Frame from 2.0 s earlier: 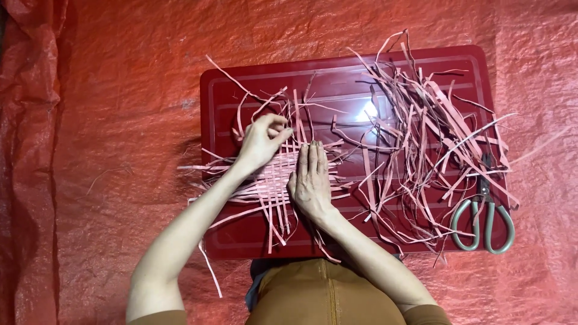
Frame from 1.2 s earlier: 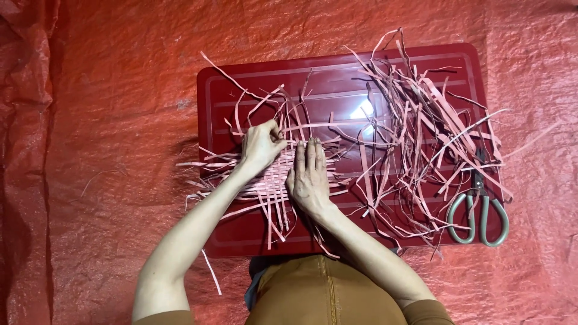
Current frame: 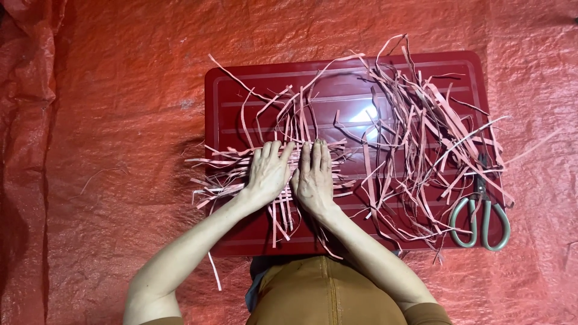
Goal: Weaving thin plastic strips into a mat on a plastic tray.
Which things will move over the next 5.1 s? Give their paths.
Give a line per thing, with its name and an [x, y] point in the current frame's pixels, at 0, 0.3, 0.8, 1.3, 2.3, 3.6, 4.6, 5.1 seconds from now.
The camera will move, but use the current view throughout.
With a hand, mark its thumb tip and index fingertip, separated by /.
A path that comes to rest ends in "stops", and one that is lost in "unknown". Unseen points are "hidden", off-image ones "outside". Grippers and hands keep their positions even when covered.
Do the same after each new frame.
left hand: [285, 166]/[291, 145] [291, 141]/[281, 139] [286, 141]/[283, 142] [287, 128]/[289, 127] [291, 123]/[290, 125] [288, 137]/[280, 131] [290, 154]/[285, 150] [283, 148]/[278, 146]
right hand: [298, 173]/[305, 145] [297, 173]/[306, 145] [305, 161]/[303, 136] [301, 145]/[295, 138] [301, 139]/[299, 139] [296, 139]/[296, 139] [301, 139]/[308, 138] [293, 148]/[289, 142]

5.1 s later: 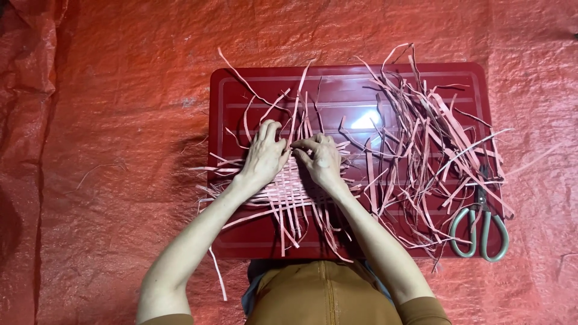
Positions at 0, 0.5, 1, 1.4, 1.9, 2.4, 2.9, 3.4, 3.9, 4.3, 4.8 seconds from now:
left hand: [287, 152]/[282, 150] [278, 142]/[274, 138] [281, 142]/[276, 137] [282, 144]/[278, 126] [284, 160]/[284, 154] [283, 169]/[281, 151] [285, 171]/[280, 155] [301, 178]/[289, 151] [300, 178]/[290, 152] stops
right hand: [297, 152]/[294, 147] [297, 152]/[297, 147] [295, 160]/[291, 146] [296, 149]/[294, 146] [296, 149]/[296, 146] [294, 158]/[293, 147] [295, 161]/[295, 153] [302, 174]/[311, 150] [303, 174]/[305, 148] stops

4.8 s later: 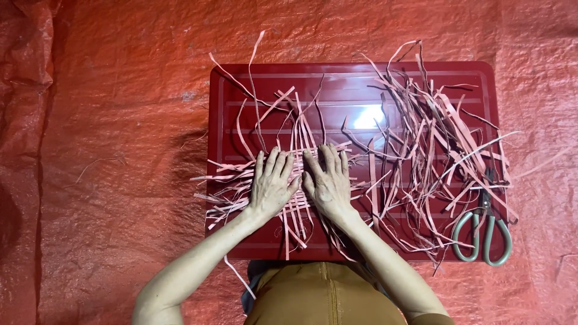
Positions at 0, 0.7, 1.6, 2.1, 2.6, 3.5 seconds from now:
woven pink strip mat: [286, 183] [286, 184] [285, 186] [278, 187] [297, 177] [297, 173]
left hand: [299, 178]/[292, 156] [301, 178]/[289, 156] [278, 170]/[282, 151] [293, 217]/[288, 185] [295, 176]/[297, 155] [296, 164]/[298, 146]
right hand: [305, 175]/[304, 152] [305, 175]/[298, 154] [308, 172]/[305, 150] [290, 185]/[294, 158] [317, 173]/[320, 148] [314, 166]/[315, 146]

